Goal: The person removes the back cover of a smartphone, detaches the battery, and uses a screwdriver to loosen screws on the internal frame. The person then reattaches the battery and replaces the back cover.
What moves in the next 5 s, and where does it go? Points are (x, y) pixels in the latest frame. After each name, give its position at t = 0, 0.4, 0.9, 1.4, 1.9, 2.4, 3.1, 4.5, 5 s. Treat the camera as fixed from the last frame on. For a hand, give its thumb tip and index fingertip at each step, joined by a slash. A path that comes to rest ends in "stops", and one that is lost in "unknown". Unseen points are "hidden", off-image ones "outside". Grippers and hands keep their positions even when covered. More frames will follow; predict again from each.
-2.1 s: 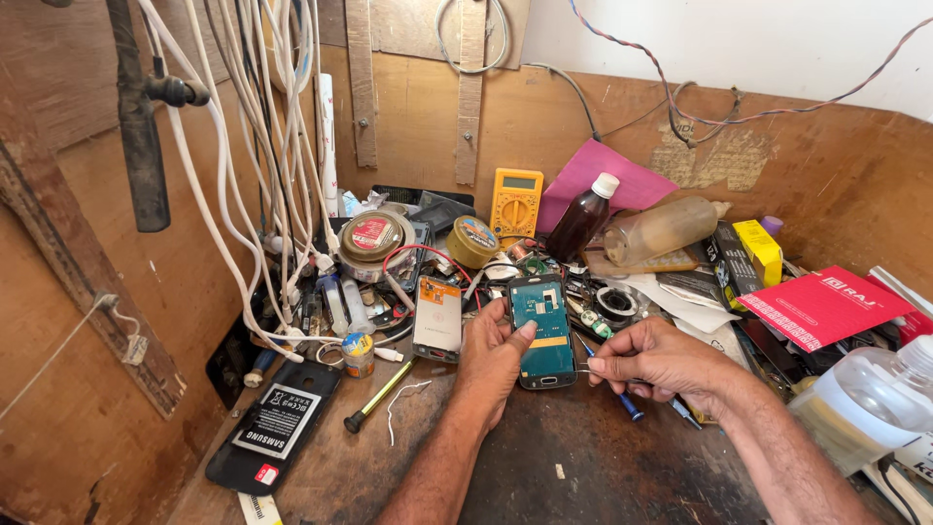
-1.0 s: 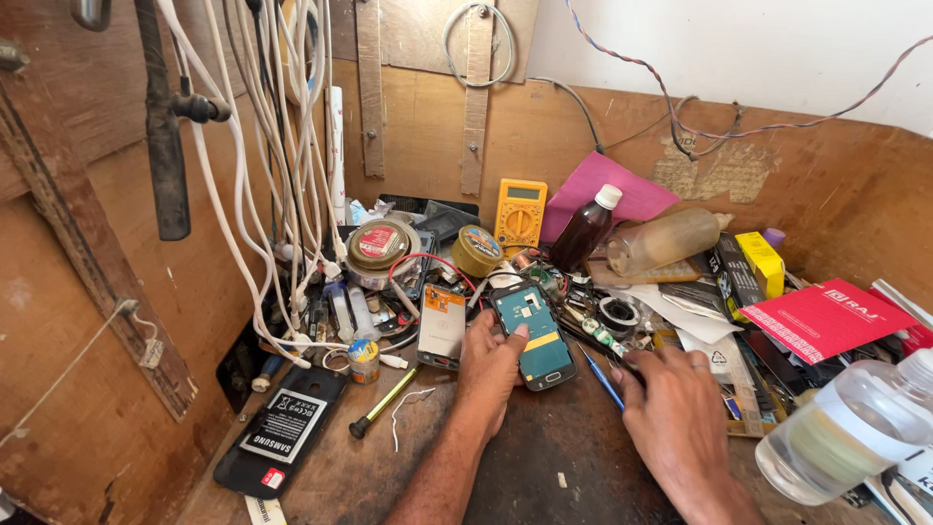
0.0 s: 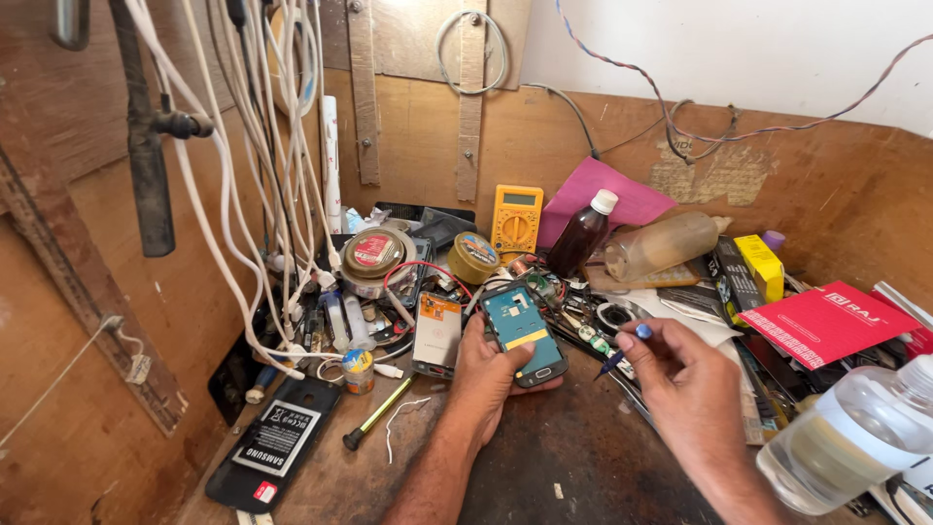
blue precision screwdriver: (620, 353) (605, 337) (599, 340) (581, 345) (575, 348) (582, 347) (595, 351) (583, 350) (584, 352)
right hand: (621, 344)/(624, 333) (600, 342)/(633, 290) (590, 347)/(621, 301) (570, 354)/(596, 308) (574, 360)/(585, 308) (576, 360)/(595, 308) (596, 356)/(620, 314) (568, 360)/(585, 315) (579, 353)/(593, 312)

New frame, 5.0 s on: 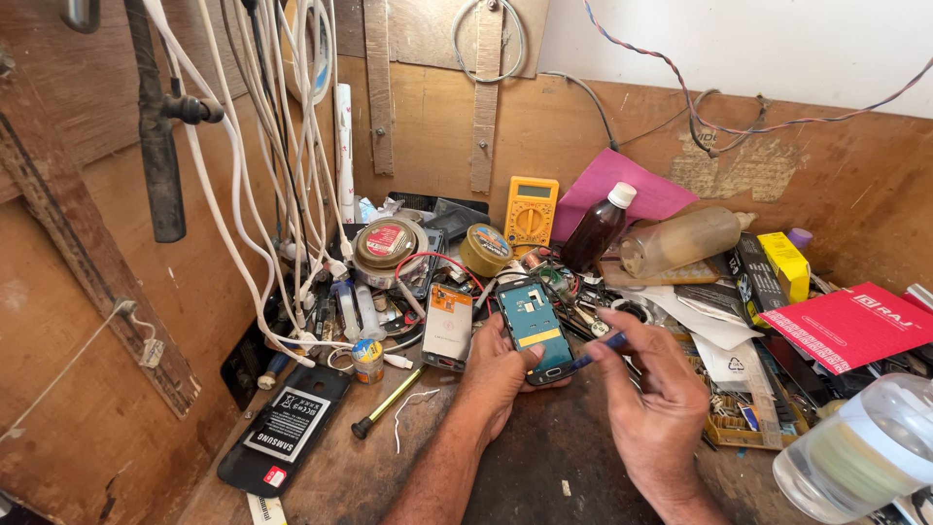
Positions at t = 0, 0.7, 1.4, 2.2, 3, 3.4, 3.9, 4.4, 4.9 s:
teal opened smartphone with yellow strip: (535, 332) (536, 335) (534, 331) (528, 319) (569, 369) (551, 360) (542, 357) stops
blue precision screwdriver: (601, 349) (602, 348) (639, 343) (628, 343) (630, 347) (646, 336) (616, 338) (601, 379) (597, 384)
left hand: (541, 345)/(536, 314) (542, 348)/(537, 314) (540, 345)/(536, 312) (542, 334)/(533, 311) (584, 414)/(580, 332) (581, 393)/(548, 325) (571, 380)/(528, 345) (571, 382)/(523, 335) (573, 382)/(521, 334)
right hand: (594, 350)/(609, 308) (595, 347)/(616, 297) (639, 347)/(681, 295) (616, 346)/(604, 336) (621, 341)/(601, 354) (630, 338)/(635, 337) (624, 355)/(615, 317) (595, 380)/(597, 360) (594, 387)/(595, 373)

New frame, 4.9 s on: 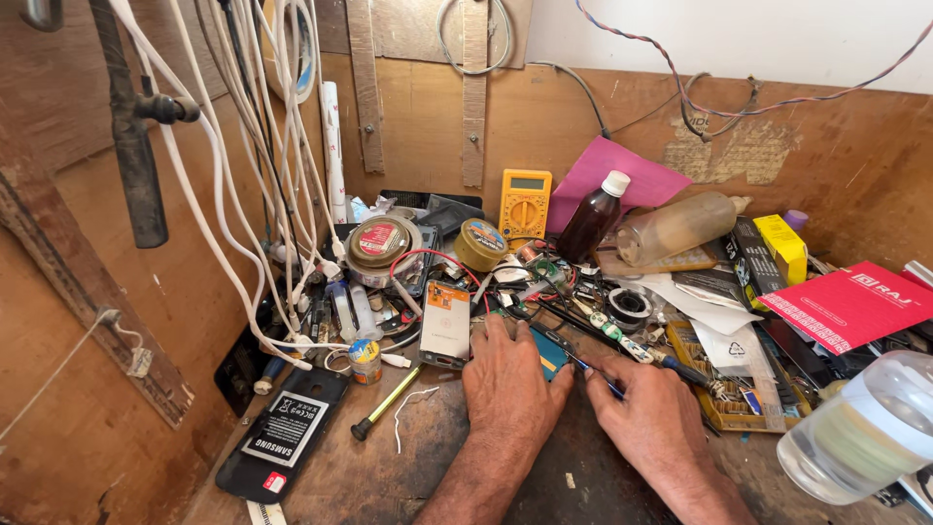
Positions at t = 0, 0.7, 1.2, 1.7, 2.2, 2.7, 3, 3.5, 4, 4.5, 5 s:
blue precision screwdriver: (595, 375) (578, 365) (604, 376) (603, 374) (589, 346) (580, 349) (582, 348) (581, 368) (582, 371) (585, 374) (590, 379)
left hand: (570, 374)/(517, 328) (574, 370)/(524, 349) (572, 375)/(516, 334) (569, 375)/(515, 320) (570, 374)/(515, 318) (569, 374)/(514, 322) (570, 373)/(516, 323) (572, 372)/(519, 335) (571, 376)/(516, 335) (573, 372)/(509, 324) (568, 372)/(508, 321)
right hand: (592, 378)/(592, 364) (582, 376)/(585, 364) (597, 374)/(596, 356) (596, 372)/(593, 355) (598, 356)/(582, 343) (589, 356)/(584, 349) (593, 353)/(587, 343) (587, 371)/(590, 372) (582, 374)/(588, 368) stops

